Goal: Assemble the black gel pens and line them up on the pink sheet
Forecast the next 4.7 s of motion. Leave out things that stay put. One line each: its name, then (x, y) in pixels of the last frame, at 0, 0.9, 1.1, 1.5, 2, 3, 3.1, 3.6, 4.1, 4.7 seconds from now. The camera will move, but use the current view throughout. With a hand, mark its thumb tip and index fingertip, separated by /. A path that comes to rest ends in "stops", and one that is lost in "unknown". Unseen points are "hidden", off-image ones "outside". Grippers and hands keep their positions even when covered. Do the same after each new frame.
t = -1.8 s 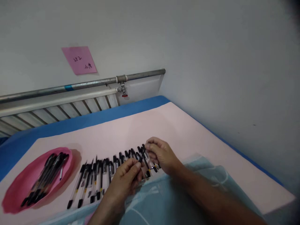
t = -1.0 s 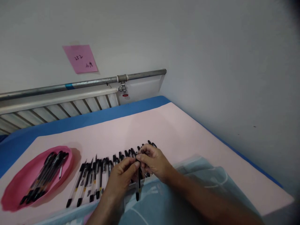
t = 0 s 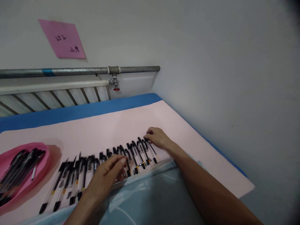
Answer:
clear pen barrel with black ends: hidden hidden hidden hidden hidden hidden (112, 154) (126, 160) (128, 160) (125, 161)
clear and black pen cap: hidden hidden hidden hidden hidden hidden (116, 142) (133, 149) (138, 145) hidden
left hand: (127, 158)/(128, 162) (128, 162)/(130, 164) (128, 163)/(130, 165) (129, 165)/(130, 165) (65, 147)/(70, 143) unknown
right hand: (146, 136)/(147, 137) (162, 151)/(157, 153) (165, 154)/(158, 155) (157, 147)/(152, 143) (154, 139)/(151, 138) (146, 135)/(143, 135) (140, 139)/(134, 140) (130, 149)/(131, 158) (139, 139)/(135, 143) (129, 152)/(130, 154)

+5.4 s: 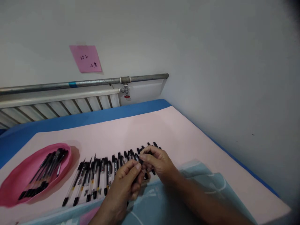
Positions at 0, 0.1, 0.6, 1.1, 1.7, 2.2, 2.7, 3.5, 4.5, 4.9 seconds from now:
clear pen barrel with black ends: (138, 166) (138, 165) (138, 165) (138, 164) (139, 164) (137, 164) (141, 167) (143, 186) (164, 152) (164, 151)
thin gel ink refill: hidden hidden hidden hidden hidden hidden (153, 150) (146, 181) (167, 151) (170, 150)
left hand: (141, 162)/(140, 172) (141, 162)/(140, 171) (140, 162)/(139, 171) (140, 162)/(139, 170) (141, 161)/(139, 171) (139, 161)/(138, 169) (143, 164)/(140, 174) (143, 165)/(140, 161) (141, 163)/(141, 165) (141, 164)/(141, 165)
right hand: (141, 155)/(142, 156) (141, 154)/(140, 155) (141, 154)/(140, 157) (140, 155)/(139, 157) (142, 152)/(142, 154) (141, 156)/(140, 157) (161, 134)/(163, 136) (140, 155)/(139, 156) (161, 138)/(159, 139) (170, 144)/(166, 146)

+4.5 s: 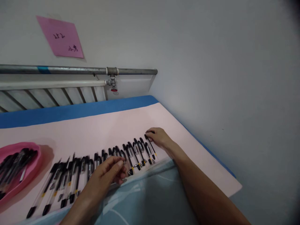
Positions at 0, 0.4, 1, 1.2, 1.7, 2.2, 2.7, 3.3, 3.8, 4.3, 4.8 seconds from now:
clear pen barrel with black ends: hidden hidden hidden hidden hidden hidden (4, 161) (124, 162) stops
clear and black pen cap: hidden hidden hidden hidden hidden hidden (14, 148) (132, 153) (155, 137) (139, 147) hidden
left hand: (125, 160)/(126, 161) (125, 160)/(126, 162) (127, 163)/(128, 165) (127, 165)/(129, 166) (97, 151)/(98, 148) (18, 165)/(12, 166) (10, 156)/(14, 162) (129, 164)/(130, 164) (125, 160)/(128, 167) (130, 162)/(129, 168) (128, 162)/(127, 169)
right hand: (147, 133)/(146, 134) (156, 139)/(152, 141) (160, 146)/(157, 149) (156, 141)/(151, 137) (157, 138)/(153, 138) (152, 136)/(151, 136) (151, 137)/(149, 136) (133, 144)/(131, 147) (152, 129)/(152, 132) (130, 148)/(134, 152) (131, 146)/(131, 149)

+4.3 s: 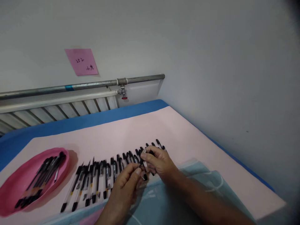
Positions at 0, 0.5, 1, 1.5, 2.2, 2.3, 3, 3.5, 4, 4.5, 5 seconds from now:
clear pen barrel with black ends: (139, 167) (139, 167) (138, 166) (139, 166) (138, 166) (138, 166) (140, 168) (134, 182) (136, 185) (144, 169) (173, 150)
clear and black pen cap: (151, 153) hidden hidden hidden hidden hidden (161, 153) hidden hidden hidden hidden
thin gel ink refill: hidden hidden hidden hidden hidden hidden (149, 153) (140, 160) (140, 183) (149, 168) (178, 153)
right hand: (142, 153)/(147, 158) (143, 151)/(144, 154) (143, 152)/(141, 152) (143, 151)/(144, 153) (143, 152)/(141, 151) (143, 151)/(142, 151) (156, 141)/(157, 141) (140, 153)/(141, 155) (137, 160)/(137, 160) (148, 150)/(148, 150) (169, 140)/(171, 139)

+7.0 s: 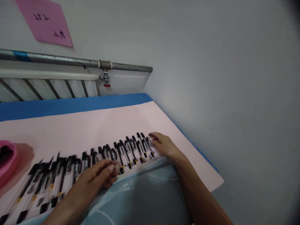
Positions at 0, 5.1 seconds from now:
left hand: (116, 164)/(118, 164) outside

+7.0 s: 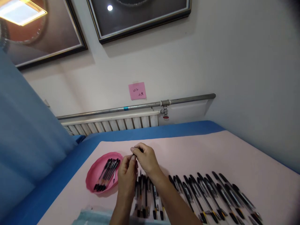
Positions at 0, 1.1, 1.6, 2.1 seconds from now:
right hand: (133, 148)/(133, 152) (133, 147)/(130, 150) (133, 149)/(133, 153) (140, 142)/(139, 145)

